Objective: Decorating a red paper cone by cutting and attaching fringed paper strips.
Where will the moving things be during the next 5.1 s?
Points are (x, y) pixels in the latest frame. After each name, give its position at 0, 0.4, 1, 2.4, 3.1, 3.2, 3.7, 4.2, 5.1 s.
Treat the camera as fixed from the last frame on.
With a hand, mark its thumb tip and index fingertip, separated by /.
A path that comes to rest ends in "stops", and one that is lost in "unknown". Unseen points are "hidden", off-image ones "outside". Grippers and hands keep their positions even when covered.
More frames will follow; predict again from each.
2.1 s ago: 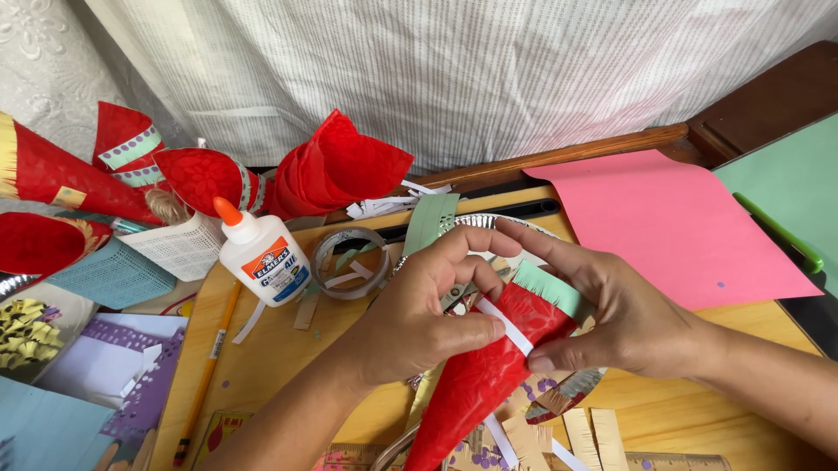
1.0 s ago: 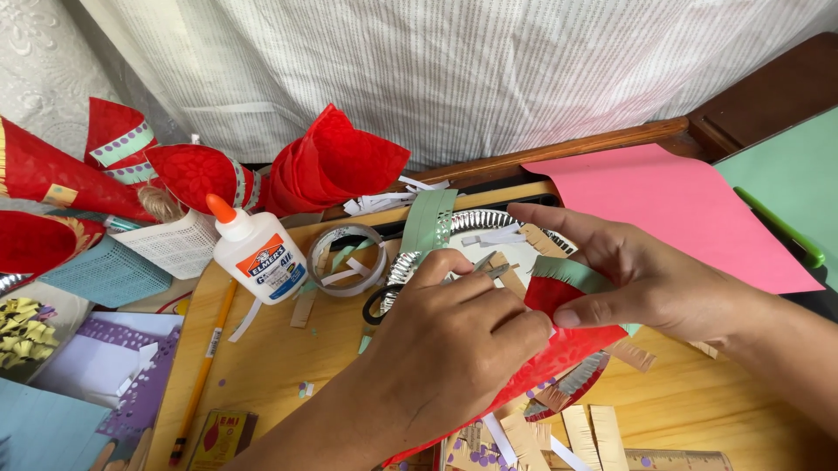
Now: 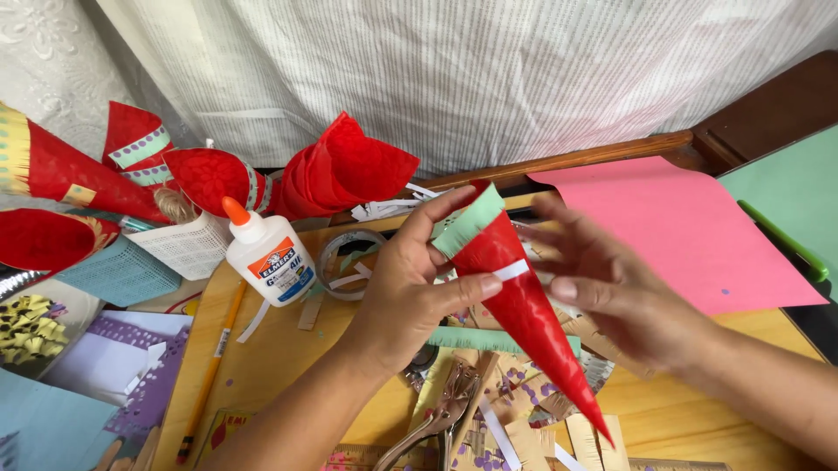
red paper cone with green fringe: (519, 298) (521, 282) (521, 292) (537, 333) (534, 328) (534, 330) (530, 340) (530, 344) (532, 310)
white tape backing strip: (509, 272) (506, 275) (511, 289) (512, 292) hidden hidden hidden hidden (482, 303)
left hand: (498, 281)/(480, 194) (500, 291)/(489, 220) (511, 294)/(494, 224) (497, 287)/(497, 298) (501, 282)/(499, 313) (503, 280)/(500, 312) (507, 281)/(503, 314) (503, 283)/(501, 312) (491, 298)/(487, 306)
right hand: (559, 287)/(531, 203) (537, 305)/(537, 265) (529, 313)/(523, 296) (531, 305)/(525, 299) (534, 302)/(523, 296) (533, 304)/(522, 296) (531, 307)/(523, 302) (528, 309)/(520, 305) (543, 282)/(534, 284)

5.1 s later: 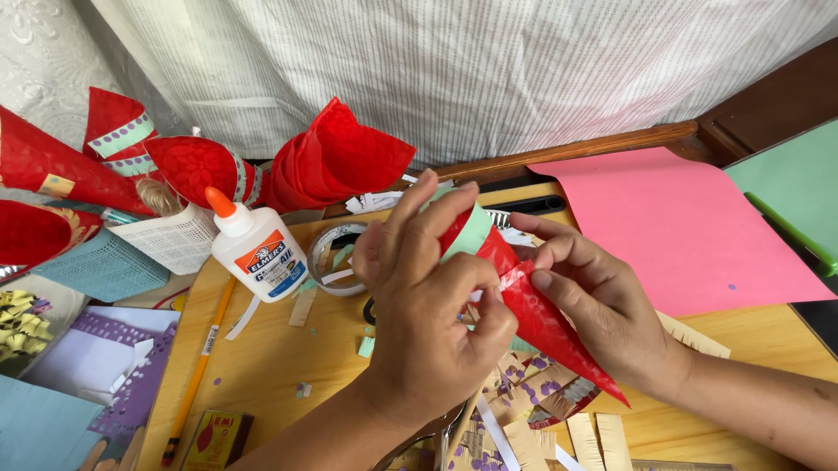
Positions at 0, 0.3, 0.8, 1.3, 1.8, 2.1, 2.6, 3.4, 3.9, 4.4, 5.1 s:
red paper cone with green fringe: (530, 304) (526, 274) (536, 247) (579, 198) (562, 212) (555, 214) (540, 233) (564, 207) (556, 216) (527, 295) (529, 282)
white tape backing strip: (477, 296) (482, 261) (415, 244) (371, 295) (324, 350) (324, 350) (324, 350) (324, 350) (324, 350) (324, 350) hidden
mint green fringed paper strip: (521, 344) (521, 344) (521, 344) (521, 344) (564, 343) (577, 339) (511, 315) (449, 324) (461, 329) (524, 278) (504, 281)
left hand: (488, 292)/(483, 299) (455, 268)/(455, 271) (405, 248)/(399, 256) (439, 299)/(413, 324) (553, 347)/(535, 338) (558, 335)/(554, 336) (490, 297)/(520, 299) (464, 275)/(456, 271) (492, 280)/(487, 286) (507, 282)/(507, 273) (489, 282)/(489, 279)
right hand: (543, 275)/(533, 277) (555, 244)/(548, 243) (578, 219)/(568, 226) (616, 176)/(608, 179) (596, 191)/(593, 188) (586, 202)/(580, 199) (574, 216)/(570, 215) (599, 193)/(597, 188) (587, 201)/(587, 198) (541, 262)/(530, 262) (546, 267)/(542, 264)

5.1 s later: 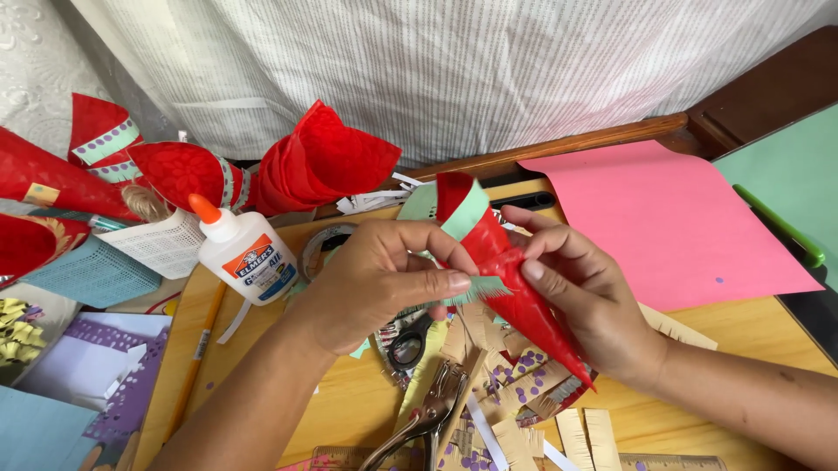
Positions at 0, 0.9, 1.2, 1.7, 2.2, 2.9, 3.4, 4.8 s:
red paper cone with green fringe: (513, 281) (505, 384) (493, 397) (488, 401) (486, 393) (486, 398) stops
mint green fringed paper strip: (471, 290) (464, 376) (474, 378) (491, 380) (490, 372) (493, 375) stops
left hand: (471, 283)/(472, 281) (458, 364)/(462, 374) (475, 365)/(484, 372) (493, 365)/(496, 342) (486, 357)/(476, 342) (487, 364)/(475, 349) (484, 363)/(472, 351) (479, 367)/(468, 359)
right hand: (530, 267)/(526, 264) (559, 349)/(561, 322) (532, 347)/(487, 351) (520, 354)/(501, 347) (523, 348)/(501, 362) (524, 362)/(495, 358) (524, 365)/(494, 358) (517, 359)/(494, 363)

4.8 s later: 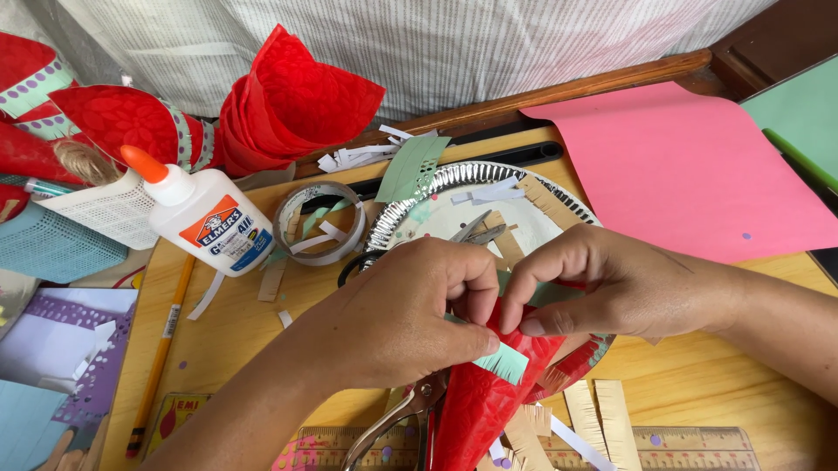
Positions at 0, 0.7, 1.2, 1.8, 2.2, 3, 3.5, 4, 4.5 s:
red paper cone with green fringe: (490, 382) (487, 388) (494, 385) (497, 393) (496, 400) (504, 408) (500, 403) (495, 390) (512, 402)
mint green fringed paper strip: (499, 360) (502, 367) (506, 369) (512, 373) (519, 379) (506, 357) (510, 368) (502, 370) (523, 383)
left hand: (480, 343)/(467, 335) (490, 348)/(466, 339) (486, 354)/(466, 343) (485, 352)/(475, 346) (497, 354)/(484, 352) (526, 358)/(494, 332) (506, 365)/(491, 331) (469, 340)/(481, 333) (503, 362)/(477, 377)
right hand: (524, 332)/(498, 337) (521, 350)/(497, 341) (531, 360)/(453, 248) (540, 394)/(463, 243) (538, 385)/(463, 243) (522, 342)/(451, 266) (546, 386)/(454, 271) (537, 403)/(443, 283) (540, 394)/(524, 380)

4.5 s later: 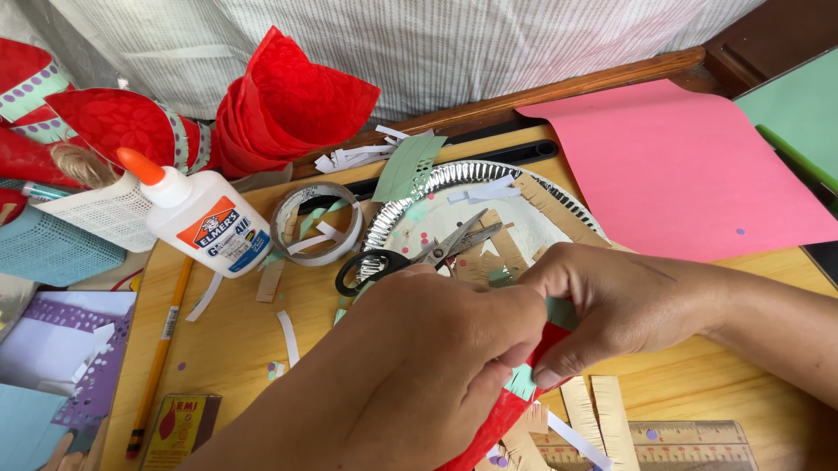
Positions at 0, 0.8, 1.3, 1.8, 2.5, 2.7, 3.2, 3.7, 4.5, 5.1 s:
red paper cone with green fringe: (508, 399) (528, 393) (531, 391) (532, 331) (529, 284) (520, 247) (498, 232) (493, 241) (517, 271) (505, 283)
mint green fringed paper strip: (519, 381) (522, 380) (529, 387) (532, 357) (535, 318) (527, 276) (390, 262) (394, 276) (473, 317) (454, 324)
left hand: (498, 360)/(473, 375) (518, 400)/(510, 383) (502, 407)/(514, 383) (516, 412)/(571, 365) (490, 327)/(494, 334) (523, 309)/(505, 293) (516, 254)/(513, 259) (531, 279)/(512, 289) (506, 317)/(492, 304) (480, 307)/(458, 312)
right hand: (535, 391)/(521, 378) (545, 391)/(509, 377) (555, 391)/(476, 361) (529, 392)/(466, 366) (552, 326)/(480, 269) (535, 285)/(487, 208) (527, 229)/(493, 195) (524, 228)/(494, 196) (528, 256)/(487, 221) (529, 260)/(478, 204)

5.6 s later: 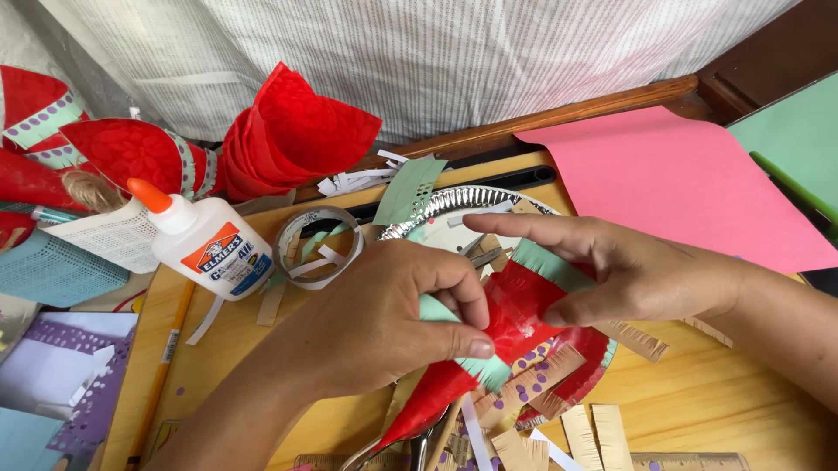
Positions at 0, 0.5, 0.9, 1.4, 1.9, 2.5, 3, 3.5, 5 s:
red paper cone with green fringe: (492, 334) (486, 342) (479, 336) (476, 344) (483, 347) (492, 342) (496, 340) (496, 347) (496, 340)
mint green fringed paper strip: (465, 343) (494, 310) (495, 307) (492, 306) (501, 315) (505, 315) (507, 316) (508, 323) (496, 317)
left hand: (495, 346)/(481, 339) (481, 298)/(495, 307) (471, 279)/(494, 313) (503, 309)/(499, 316) (508, 306)/(494, 304) (505, 292)/(501, 295) (500, 286)/(501, 293) (505, 292)/(499, 294) (462, 275)/(460, 296)
right hand: (548, 320)/(468, 224) (529, 322)/(475, 277) (523, 320)/(469, 269) (516, 320)/(460, 259) (515, 317)/(503, 301) (519, 313)/(511, 297) (515, 311)/(504, 294) (523, 328)/(471, 205) (543, 338)/(470, 208)

